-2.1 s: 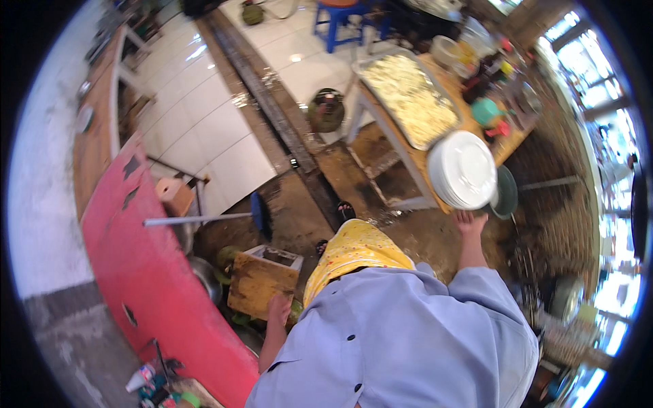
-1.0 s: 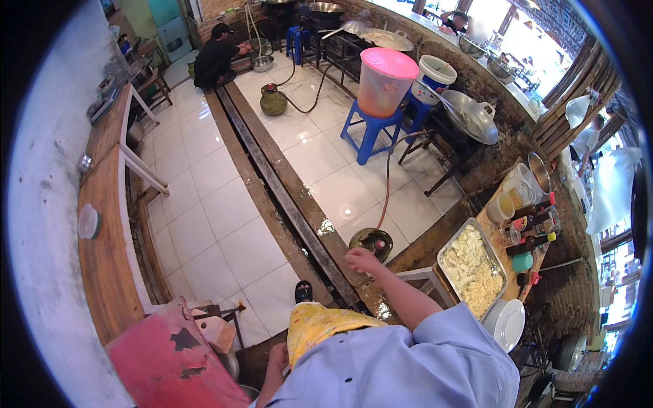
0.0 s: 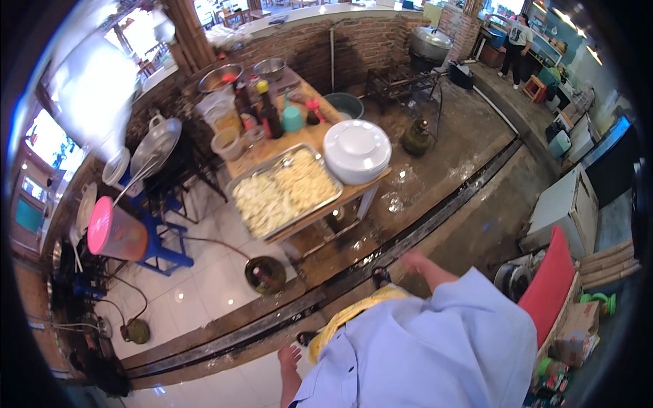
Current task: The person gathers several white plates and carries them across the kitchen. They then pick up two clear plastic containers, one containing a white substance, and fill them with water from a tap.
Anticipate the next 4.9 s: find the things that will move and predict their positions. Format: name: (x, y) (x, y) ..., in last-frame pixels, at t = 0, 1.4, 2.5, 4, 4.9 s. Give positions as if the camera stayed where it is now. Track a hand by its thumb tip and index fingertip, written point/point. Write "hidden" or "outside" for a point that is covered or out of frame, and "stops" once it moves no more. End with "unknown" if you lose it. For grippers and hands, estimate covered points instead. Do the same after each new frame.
left hand: (288, 341)/(289, 341) (298, 400)/(298, 400) unknown
right hand: (399, 259)/(401, 261) (296, 283)/(298, 279) (236, 265)/(241, 260) (161, 290)/(167, 286) (129, 305)/(133, 302)

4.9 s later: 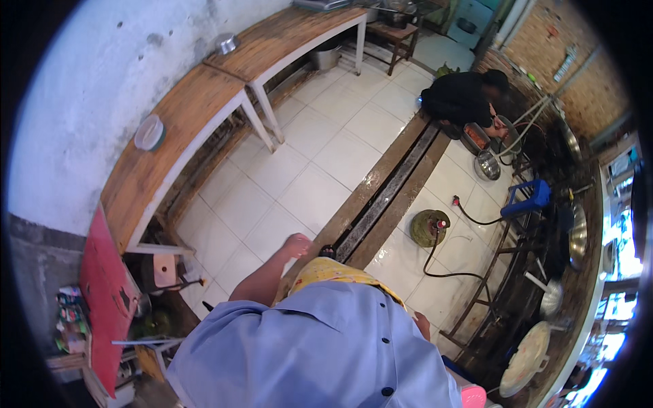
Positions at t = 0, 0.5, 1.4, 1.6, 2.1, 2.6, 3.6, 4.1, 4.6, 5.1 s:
clear round plastic container: (149, 133) (149, 133) (149, 133) (149, 133) (149, 133) (155, 135) (121, 304) (131, 360) (118, 366) (107, 343)
left hand: (311, 242)/(309, 242) (253, 275)/(254, 278) (279, 280)/(281, 280) (280, 286)/(282, 286) (310, 306)/(312, 301) (298, 259)/(301, 256) (254, 346)/(255, 344) (260, 354)/(261, 351) (245, 386)/(246, 384) outside
right hand: (416, 312)/(415, 312) (394, 205)/(394, 205) (303, 154)/(304, 154) (257, 158)/(258, 158) (174, 131)/(165, 126) (168, 140)/(169, 131) (121, 281)/(125, 282) (132, 342)/(133, 342) (120, 354)/(122, 354) (109, 339)/(115, 332)

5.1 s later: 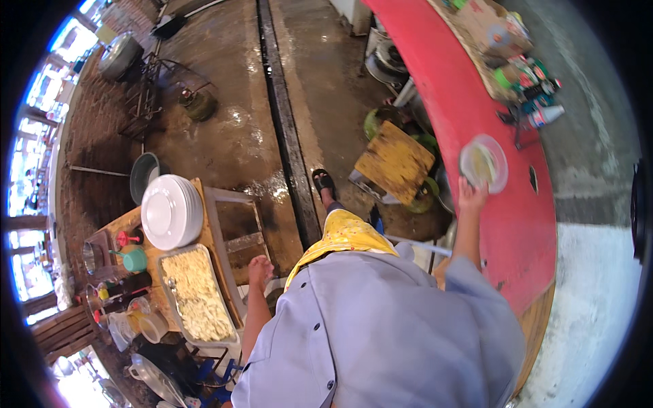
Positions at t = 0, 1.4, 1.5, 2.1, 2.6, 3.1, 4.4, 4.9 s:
left hand: (263, 257)/(265, 257) (187, 51)/(186, 49) (189, 52)/(188, 51) (188, 17)/(189, 18) outside outside outside outside
right hand: (484, 182)/(476, 182) (291, 36)/(291, 36) (277, 11)/(278, 12) outside outside outside outside outside

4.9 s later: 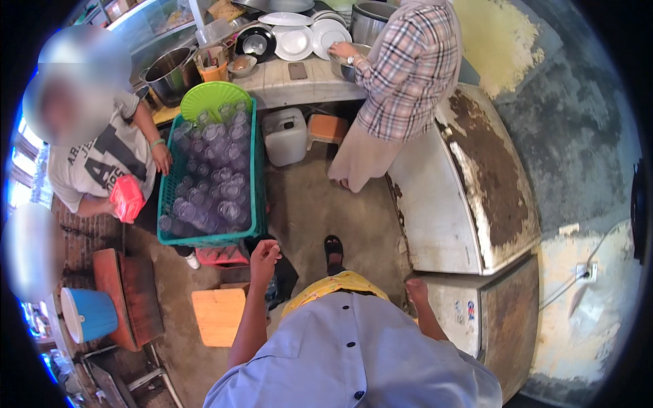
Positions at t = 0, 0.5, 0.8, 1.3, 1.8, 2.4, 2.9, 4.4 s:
small white oval plate: hidden (342, 7) (342, 7) (342, 7) (343, 9) (344, 13) outside outside
left hand: (276, 246)/(276, 244) (262, 182)/(261, 181) (237, 168)/(236, 167) (222, 160)/(222, 163) (231, 129)/(229, 135) (233, 121)/(230, 127) (250, 137)/(244, 145) outside
right hand: (405, 283)/(407, 284) (303, 135)/(302, 131) (273, 75)/(274, 72) (314, 2)/(315, 3) (341, 10)/(342, 15) (346, 16)/(346, 18) outside outside

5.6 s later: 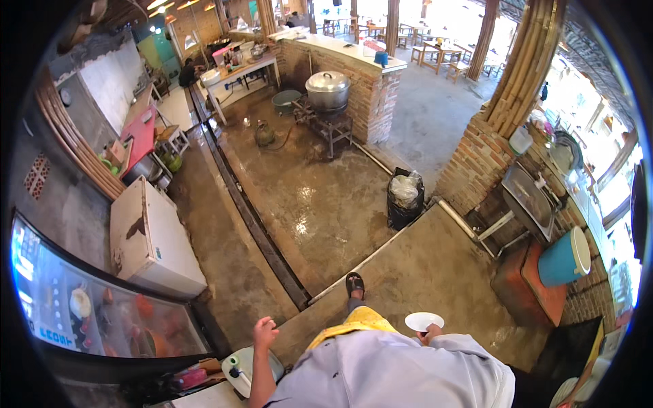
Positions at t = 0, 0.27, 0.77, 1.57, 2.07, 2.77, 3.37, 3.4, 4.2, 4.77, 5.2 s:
small white oval plate: (424, 321) (408, 257) (361, 180) (304, 154) (268, 127) (250, 117) (199, 104) (198, 103) (205, 74) (209, 70) (209, 70)
left hand: (274, 322)/(272, 318) (289, 332)/(289, 333) (282, 286)/(285, 289) (233, 199)/(233, 198) (223, 179)/(223, 179) (197, 149)/(197, 147) (185, 148)/(186, 148) (184, 146)/(184, 146) (181, 125)/(181, 125) (173, 120)/(173, 120) (170, 104)/(171, 104)
right hand: (429, 322)/(427, 319) (413, 267)/(413, 266) (369, 189)/(370, 189) (308, 160)/(308, 161) (273, 131)/(274, 134) (254, 121)/(256, 121) (205, 106)/(205, 108) (203, 105)/(204, 107) (208, 76)/(207, 77) (196, 79)/(199, 79) (192, 82)/(194, 83)

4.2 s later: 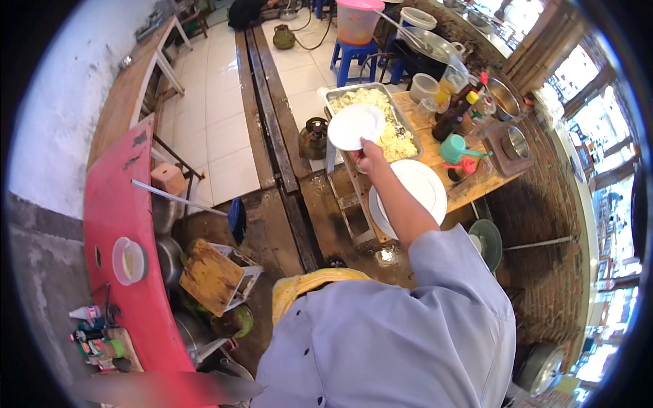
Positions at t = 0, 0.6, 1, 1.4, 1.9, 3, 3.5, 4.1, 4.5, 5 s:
small white oval plate: (356, 126) (365, 96) (365, 96) (365, 96) (365, 96) (365, 96) (365, 96) (365, 96) (370, 112) (367, 95)
left hand: (269, 330)/(271, 332) (219, 251)/(219, 253) (197, 155)/(198, 158) (191, 145)/(191, 149) (211, 94)/(211, 97) (238, 92)/(237, 94) (241, 56)/(239, 58) (263, 51)/(259, 51) (253, 62)/(256, 62) (286, 51)/(285, 55)
right hand: (362, 136)/(358, 138) (313, 126)/(320, 126) (280, 104)/(286, 104) (295, 155)/(297, 159) (286, 124)/(291, 129) (255, 115)/(256, 116) (264, 122)/(262, 124) (340, 115)/(344, 120) (353, 139)/(354, 150) (357, 121)/(358, 127)

